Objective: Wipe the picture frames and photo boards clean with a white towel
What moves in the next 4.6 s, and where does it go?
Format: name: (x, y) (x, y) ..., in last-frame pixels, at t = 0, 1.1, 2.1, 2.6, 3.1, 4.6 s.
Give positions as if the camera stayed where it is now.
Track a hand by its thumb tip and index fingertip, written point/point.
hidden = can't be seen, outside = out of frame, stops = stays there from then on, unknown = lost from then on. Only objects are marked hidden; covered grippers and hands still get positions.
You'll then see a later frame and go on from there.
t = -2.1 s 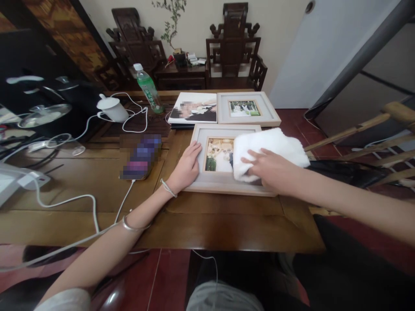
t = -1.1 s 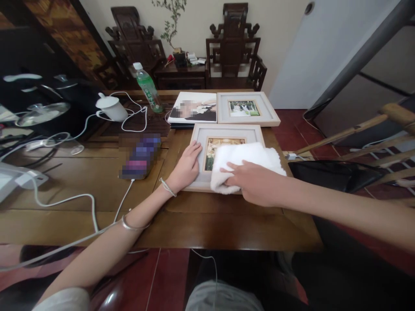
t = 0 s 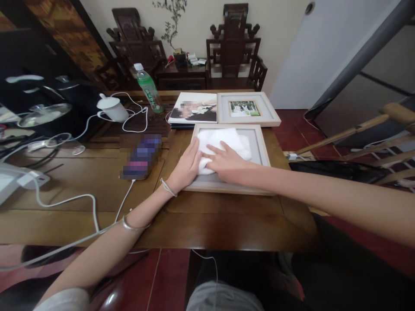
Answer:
white towel: (222, 150) (290, 170) (218, 118) (267, 130) (263, 160) (244, 160)
left hand: (201, 152)/(201, 138) (196, 160)/(206, 147) (203, 157)/(208, 150) (196, 160)/(206, 148) (196, 161)/(207, 148) (200, 157)/(207, 147)
right hand: (219, 169)/(210, 170) (281, 192)/(268, 192) (216, 134)/(204, 131) (269, 144)/(252, 145) (264, 181)/(242, 175) (246, 179)/(221, 179)

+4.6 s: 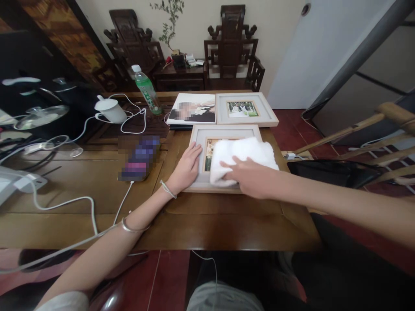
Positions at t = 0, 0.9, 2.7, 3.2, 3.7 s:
white towel: (243, 160) (222, 145) (292, 166) stops
wooden frame with golden-toned wedding photo: (226, 156) (226, 156) hidden (273, 95) (286, 96)
right hand: (245, 179)/(220, 180) (224, 162)/(208, 161) (319, 111)/(287, 125) (316, 108)/(314, 99) (329, 109)/(327, 100)

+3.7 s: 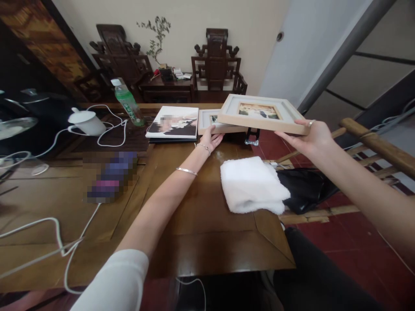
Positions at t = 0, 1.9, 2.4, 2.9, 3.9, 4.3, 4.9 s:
white towel: (252, 185) (252, 185) (252, 185) (252, 185) (281, 151) (285, 152) (248, 135)
wooden frame with golden-toned wedding photo: (259, 112) (226, 122) (224, 123) (223, 123) stops
wooden frame with green garden wedding photo: (222, 120) (186, 188) (186, 188) (187, 184) (189, 177) (200, 170) (201, 169)
left hand: (216, 125)/(215, 129) (151, 222)/(150, 218) (151, 224)/(151, 222) unknown
right hand: (295, 125)/(293, 117) (249, 129)/(252, 123) unknown

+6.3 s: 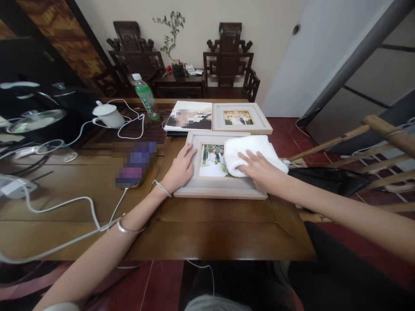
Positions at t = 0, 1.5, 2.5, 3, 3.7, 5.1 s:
white towel: (252, 155) (262, 149) (264, 165) (250, 143) (251, 187) (234, 133)
right hand: (258, 170)/(236, 166) (261, 164)/(248, 166) (264, 183)/(248, 184) (256, 155)/(236, 151) (253, 208)/(231, 205) (239, 149)/(218, 146)

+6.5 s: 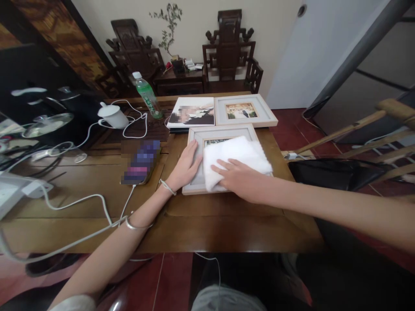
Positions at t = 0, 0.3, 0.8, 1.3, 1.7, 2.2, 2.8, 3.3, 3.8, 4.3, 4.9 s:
white towel: (235, 162) (255, 161) (254, 160) (272, 132) (279, 149) (223, 119) (266, 121) (286, 165) (270, 138) (273, 171) (255, 139)
left hand: (200, 155)/(200, 142) (196, 158)/(203, 146) (195, 157)/(204, 148) (195, 158)/(204, 151) (194, 159)/(204, 150) stops
right hand: (234, 186)/(222, 186) (246, 182)/(237, 186) (246, 183)/(240, 187) (262, 147)/(253, 151) (269, 167)/(261, 170) (216, 136)/(210, 141) (253, 132)/(245, 132) (275, 179)/(262, 184) (264, 152)/(253, 150) (269, 187)/(249, 185) (246, 154)/(240, 154)

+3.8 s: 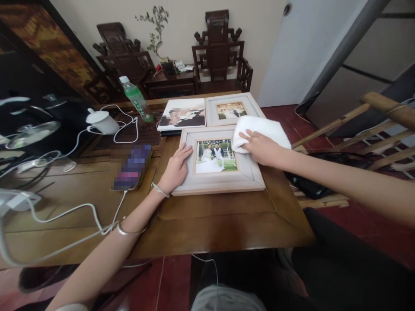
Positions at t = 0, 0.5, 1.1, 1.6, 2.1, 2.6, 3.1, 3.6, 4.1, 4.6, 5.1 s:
white towel: (261, 136) (263, 168) (246, 137) (242, 165) (240, 140) (237, 162) (231, 146) (225, 157) (224, 155) (212, 150) (228, 124)
left hand: (187, 161)/(197, 150) (189, 160)/(197, 149) (188, 160)/(196, 149) (187, 160)/(197, 149) (187, 160)/(196, 150) (187, 160)/(197, 149) (188, 161)/(197, 150) (188, 161)/(197, 149) (189, 160)/(198, 149) (186, 150)/(190, 142) (191, 157)/(192, 144)
right hand: (255, 149)/(245, 148) (261, 184)/(242, 184) (238, 152)/(233, 153) (242, 181)/(223, 181) (237, 156)/(224, 155) (240, 177)/(215, 176) (229, 161)/(213, 163) (226, 175)/(207, 175) (222, 171)/(205, 173) (209, 168)/(199, 167) (223, 141)/(218, 141)

